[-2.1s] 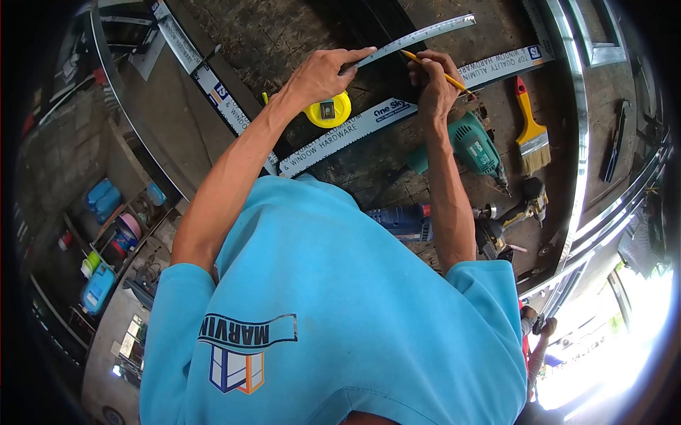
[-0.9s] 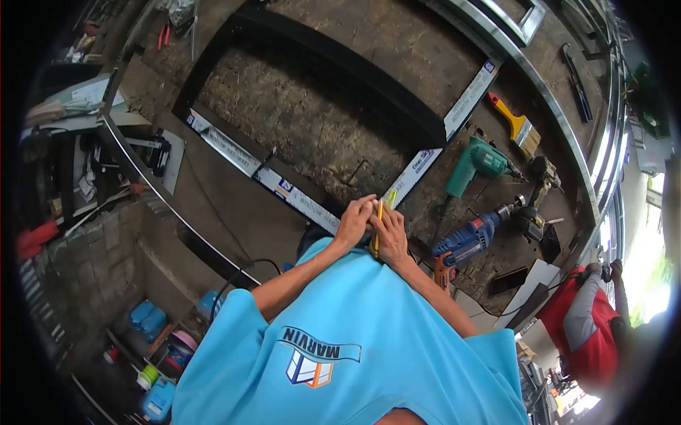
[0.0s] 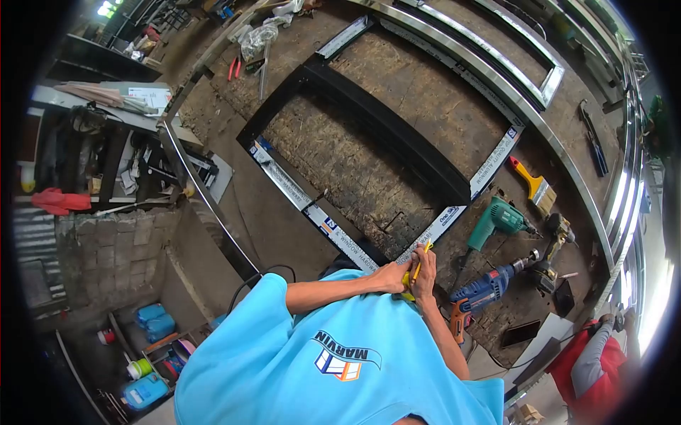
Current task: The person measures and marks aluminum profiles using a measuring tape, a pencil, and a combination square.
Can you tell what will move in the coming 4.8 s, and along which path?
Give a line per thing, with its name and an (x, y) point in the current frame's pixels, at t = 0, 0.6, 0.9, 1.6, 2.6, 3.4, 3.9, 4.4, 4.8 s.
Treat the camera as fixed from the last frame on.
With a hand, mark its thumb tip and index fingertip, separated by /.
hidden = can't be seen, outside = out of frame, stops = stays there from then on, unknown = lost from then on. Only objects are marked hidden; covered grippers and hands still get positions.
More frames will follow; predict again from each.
yellow tape measure: (410, 284) (423, 287) (459, 254) stops
yellow pencil: (420, 265) (441, 292) (478, 270) (409, 175) (389, 160) (359, 297) (353, 233) (333, 134) (310, 95)
left hand: (405, 287)/(409, 267) (428, 270)/(426, 266) (459, 225)/(459, 215) (379, 148)/(391, 142) (376, 144)/(394, 144) (405, 177)/(408, 154) (398, 177)/(404, 151) (301, 75)/(300, 57) (297, 75)/(300, 64)
right hand: (412, 258)/(415, 250) (440, 279)/(446, 278) (483, 258)/(494, 255) (406, 179)/(416, 171) (383, 165)/(392, 162) (356, 300)/(362, 292) (346, 245)/(360, 230) (331, 130)/(336, 126) (306, 97)/(307, 90)

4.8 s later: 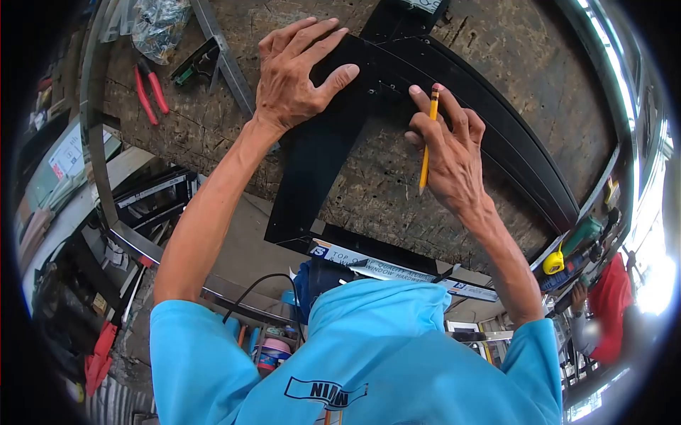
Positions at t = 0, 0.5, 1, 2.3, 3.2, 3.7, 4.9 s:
yellow pencil: (428, 141) (416, 118) (429, 139) (512, 156) (502, 157) (486, 176) (485, 172)
left hand: (352, 70)/(342, 30) (349, 70)/(343, 34) (353, 71)/(358, 39) (360, 76)/(338, 26) unknown
right hand: (410, 140)/(416, 128) (398, 118)/(400, 105) (411, 139)/(414, 125) (484, 141)/(479, 131) (477, 140)/(475, 132) (468, 154)/(468, 140) (465, 147)/(463, 133)

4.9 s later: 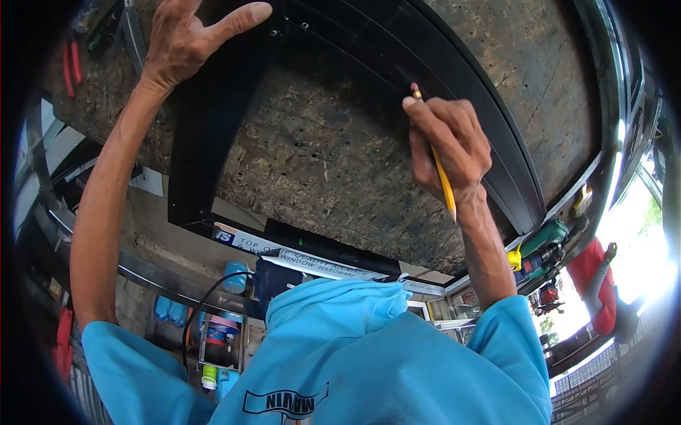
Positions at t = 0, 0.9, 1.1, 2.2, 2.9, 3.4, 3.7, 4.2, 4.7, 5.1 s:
yellow pencil: (436, 154) (397, 114) (415, 129) (424, 142) (480, 208) (367, 149) (331, 108) (275, 202) (438, 319) (535, 274)
right hand: (412, 117)/(408, 95) (380, 88)/(369, 61) (392, 99)/(382, 76) (400, 107)/(397, 84) (450, 167)/(470, 141) (366, 115)/(388, 100) (330, 89)/(358, 76) (255, 208)/(269, 184) (435, 309)/(425, 309) (526, 266)/(523, 263)

